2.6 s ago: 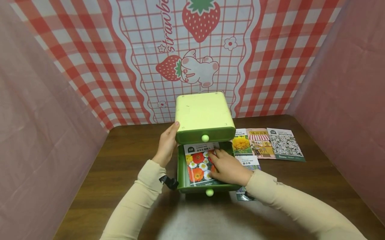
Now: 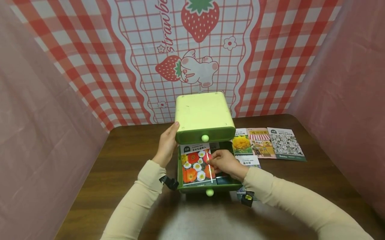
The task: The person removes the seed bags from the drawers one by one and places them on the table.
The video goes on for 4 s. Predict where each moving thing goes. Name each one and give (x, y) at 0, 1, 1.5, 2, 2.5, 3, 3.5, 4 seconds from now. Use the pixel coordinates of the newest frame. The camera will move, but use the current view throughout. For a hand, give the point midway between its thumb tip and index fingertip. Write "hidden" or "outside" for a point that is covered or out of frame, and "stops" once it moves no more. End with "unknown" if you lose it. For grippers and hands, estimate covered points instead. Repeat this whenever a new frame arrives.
seed packet with orange and white poppies: (198, 165) (202, 162) (209, 166) (222, 171) (248, 171) (268, 161) (274, 169) (274, 173)
right hand: (212, 161) (217, 156) (223, 158) (236, 163) (261, 164) (280, 159) (287, 166) (287, 170)

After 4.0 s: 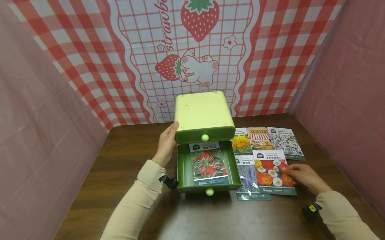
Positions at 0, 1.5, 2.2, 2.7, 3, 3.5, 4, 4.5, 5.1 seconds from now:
seed packet with red flowers and green leaves: (208, 163) (208, 163) (208, 163) (208, 163) (208, 163) (208, 163) (206, 164) (205, 164) (200, 165)
right hand: (286, 169) (292, 176) (278, 155) (246, 150) (227, 154) (211, 158) (209, 161) stops

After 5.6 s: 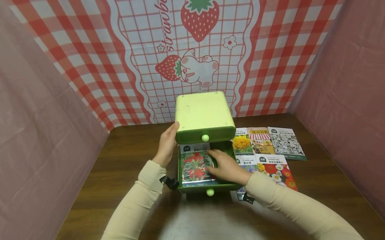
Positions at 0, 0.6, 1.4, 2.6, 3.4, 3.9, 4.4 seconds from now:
seed packet with red flowers and green leaves: (198, 165) (198, 165) (199, 165) (211, 165) (238, 174) (259, 167) (284, 164)
right hand: (210, 159) (215, 151) (214, 156) (227, 154) (252, 160) (271, 157) (298, 160)

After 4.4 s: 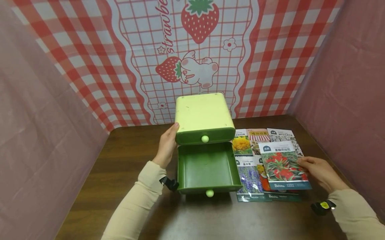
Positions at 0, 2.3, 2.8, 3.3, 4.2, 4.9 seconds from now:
seed packet with red flowers and green leaves: (283, 165) (298, 177) stops
right hand: (297, 161) (317, 171) (295, 154) (261, 153) (221, 187) (213, 203)

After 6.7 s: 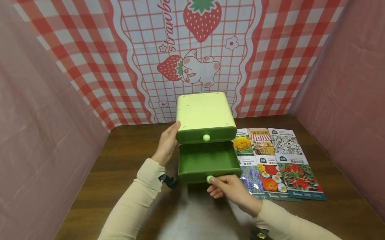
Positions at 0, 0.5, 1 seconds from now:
green drawer with round knob: (209, 161) (208, 155) (207, 150)
right hand: (212, 182) (210, 171) (208, 161)

